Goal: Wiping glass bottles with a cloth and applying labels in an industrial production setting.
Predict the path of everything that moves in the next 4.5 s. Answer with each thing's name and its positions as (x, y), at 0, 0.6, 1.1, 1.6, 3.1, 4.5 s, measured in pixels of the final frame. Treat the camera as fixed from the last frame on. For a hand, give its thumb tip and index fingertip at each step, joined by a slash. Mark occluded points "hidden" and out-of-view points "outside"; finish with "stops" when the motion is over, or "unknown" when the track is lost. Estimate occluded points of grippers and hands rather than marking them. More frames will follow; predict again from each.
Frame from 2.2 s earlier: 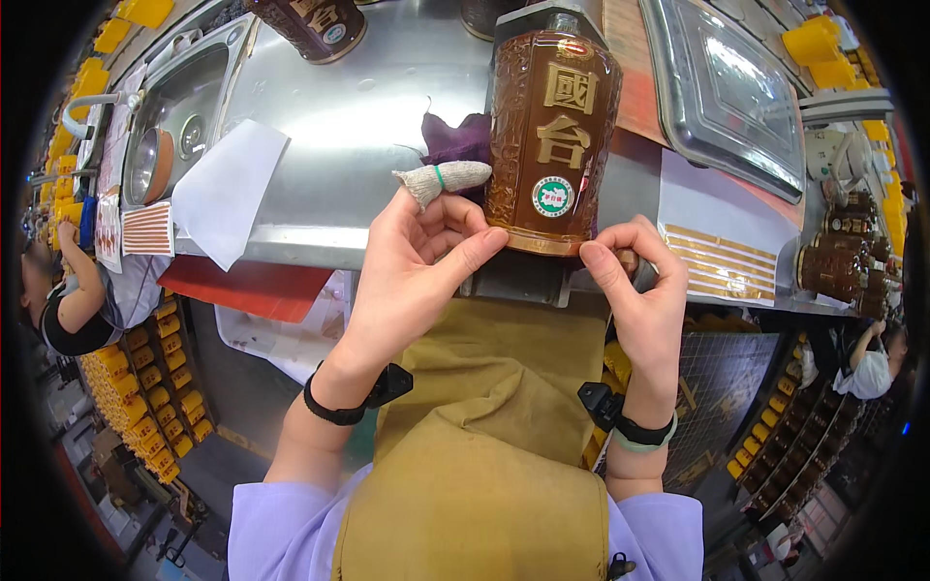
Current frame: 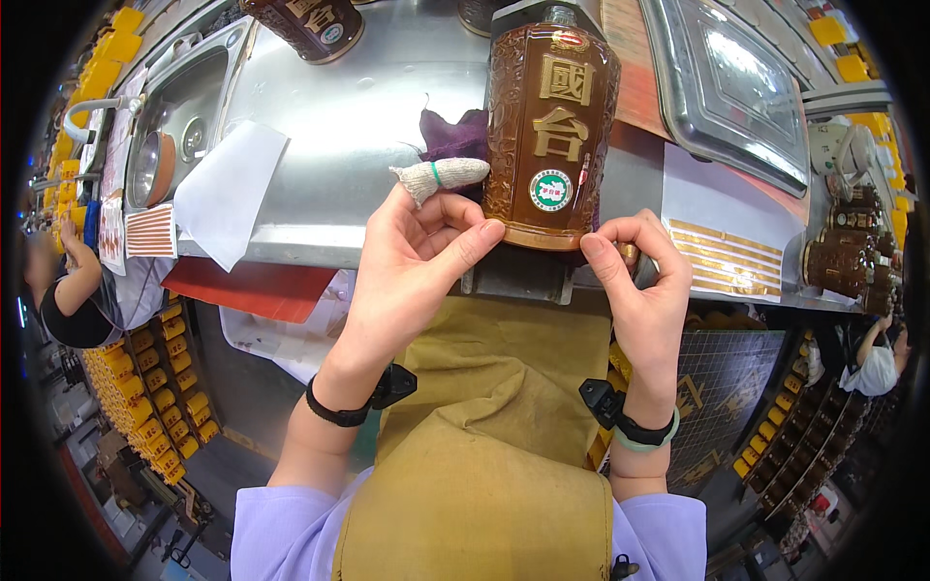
flat dark scraper card: (647, 270) (647, 270) (646, 269) (646, 270) (637, 289) (642, 279)
right hand: (582, 239)/(595, 246) (583, 239)/(595, 246) (582, 239)/(595, 245) (583, 241)/(595, 245) (650, 234)/(657, 205) (658, 231)/(649, 227)

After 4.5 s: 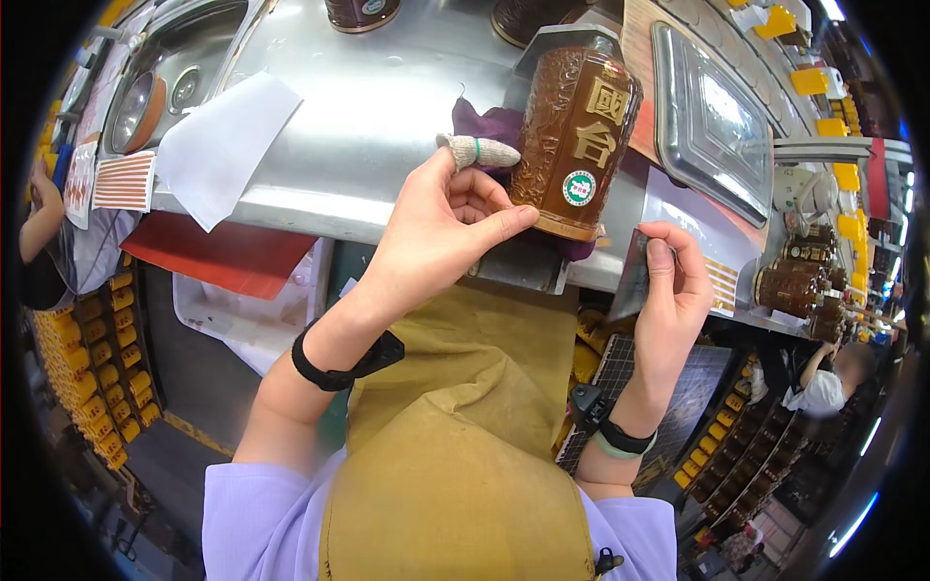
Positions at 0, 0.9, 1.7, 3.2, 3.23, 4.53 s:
flat dark scraper card: (631, 276) (625, 246) (627, 248) (623, 242) (623, 242) (631, 302)
left hand: (527, 215)/(509, 167) (507, 201)/(502, 171) (508, 207)/(500, 139) (539, 263)/(563, 229) (534, 260)/(560, 229) (521, 224)/(569, 222)
right hand: (648, 237)/(641, 233) (576, 225)/(603, 232) (582, 226)/(604, 231) (584, 228)/(604, 227) (584, 227)/(603, 227) (646, 237)/(634, 249)

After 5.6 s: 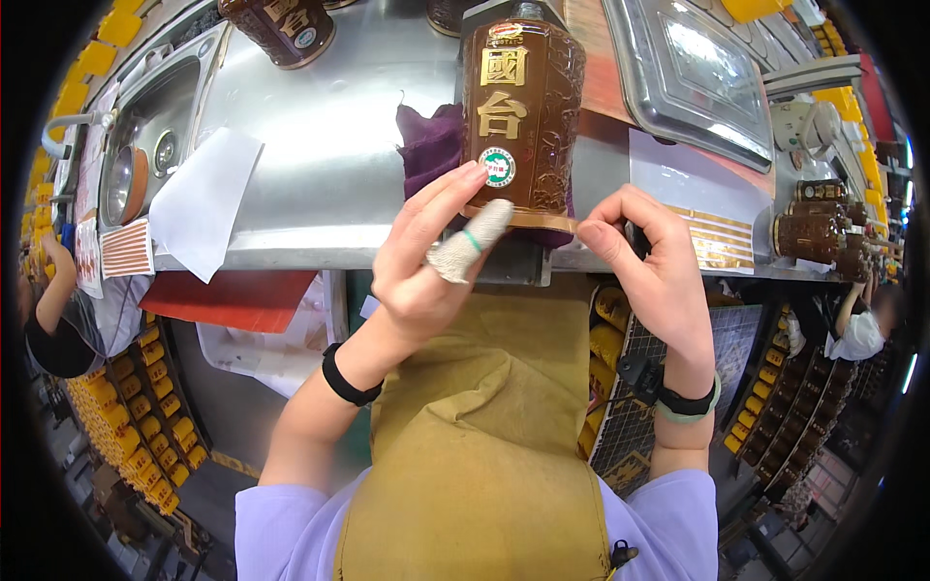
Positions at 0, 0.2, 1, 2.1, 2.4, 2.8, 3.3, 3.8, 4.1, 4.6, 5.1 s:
left hand: (487, 218)/(496, 198) (480, 215)/(481, 196) (491, 230)/(500, 214) (488, 231)/(483, 213) (494, 238)/(503, 219) (484, 214)/(488, 199) (490, 234)/(483, 209) (481, 225)/(505, 211) (491, 230)/(518, 215) (482, 219)/(493, 203) (500, 230)/(500, 212)
right hand: (576, 241)/(596, 238) (585, 247)/(601, 245) (578, 218)/(589, 222) (571, 225)/(584, 226) (571, 224)/(585, 224) (565, 217)/(579, 219) (568, 224)/(583, 227) stops

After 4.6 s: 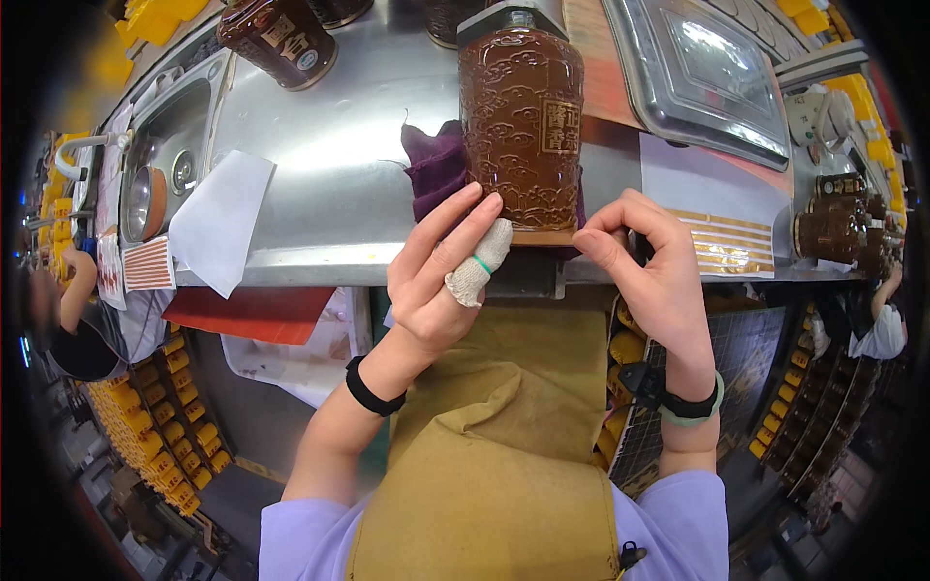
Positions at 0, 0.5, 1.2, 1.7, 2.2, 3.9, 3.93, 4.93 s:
flat dark scraper card: (638, 245) (642, 247) (636, 244) (639, 242) (634, 242) (602, 240) (603, 241) (596, 254)
left hand: (487, 236)/(496, 219) (506, 245)/(505, 228) (494, 232)/(497, 220) (511, 245)/(508, 231) (496, 235)/(496, 219) (489, 227)/(497, 222) (488, 227)/(497, 222) (531, 240)/(511, 220)
right hand: (574, 240)/(590, 238) (581, 238)/(595, 238) (577, 237)/(590, 238) (580, 235)/(593, 235) (569, 234)/(586, 235) (549, 212)/(565, 223) (549, 212)/(565, 223) (610, 231)/(600, 214)

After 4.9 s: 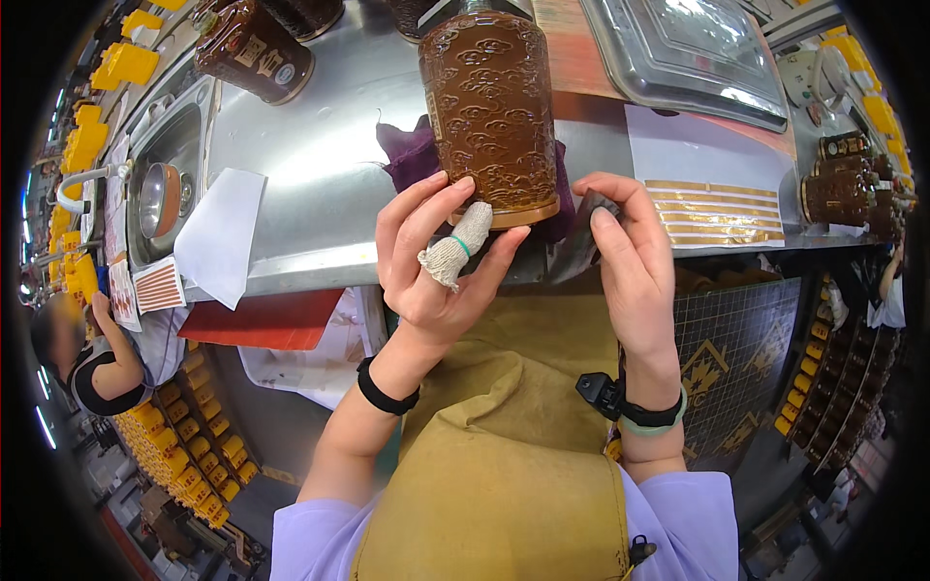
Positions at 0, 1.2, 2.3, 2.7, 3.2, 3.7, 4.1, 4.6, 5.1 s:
thin gold label strip: (520, 218) (518, 214) (503, 217) (493, 217) (497, 215) (495, 216) (498, 218) (495, 219) (489, 219)
flat dark scraper card: (583, 232) (586, 255) (555, 252) stops
left hand: (514, 224)/(485, 205) (496, 226)/(466, 166) (488, 204)/(464, 128) (491, 212)/(457, 147) (489, 213)/(467, 152) (483, 209)/(458, 144) (484, 204)/(479, 149) (474, 211)/(462, 154) (458, 221)/(434, 184)
right hand: (594, 207)/(584, 191) (603, 214)/(606, 198) (565, 208)/(565, 198) stops

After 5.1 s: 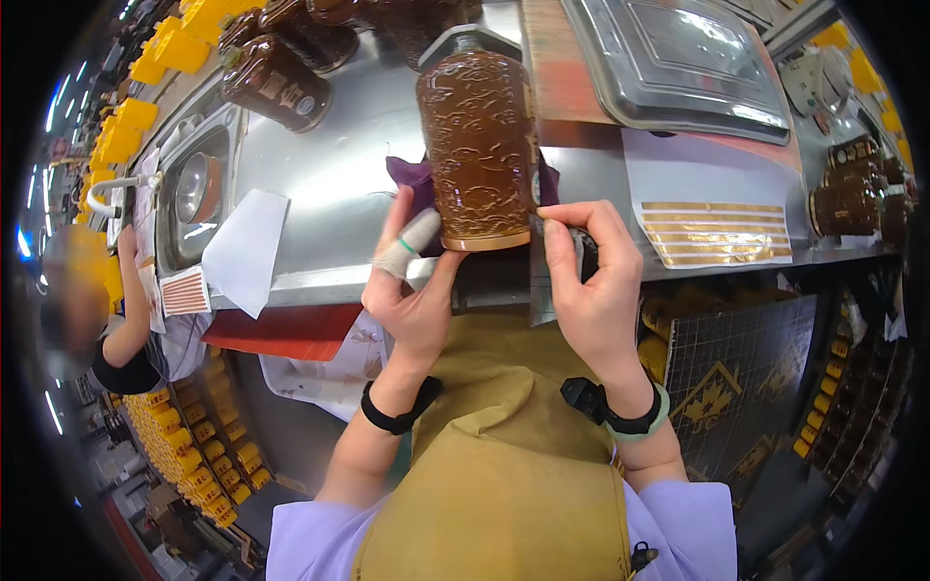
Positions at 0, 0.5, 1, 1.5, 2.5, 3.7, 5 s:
thin gold label strip: (487, 243) (513, 239) (500, 239) (499, 240) (503, 238) (520, 234) (496, 240)
flat dark scraper card: (542, 267) (576, 264) (574, 264) (542, 268) (545, 269) (567, 264) (522, 259)
left hand: (459, 244)/(435, 211) (457, 245)/(470, 237) (495, 254)/(521, 223) (491, 231)/(463, 173) (462, 237)/(463, 218) (477, 244)/(488, 228) (477, 223)/(423, 158)
right hand: (554, 226)/(552, 216) (590, 220)/(584, 217) (587, 219)/(591, 212) (553, 226)/(559, 220) (552, 227)/(557, 223) (580, 221)/(588, 217) (519, 297)/(499, 295)

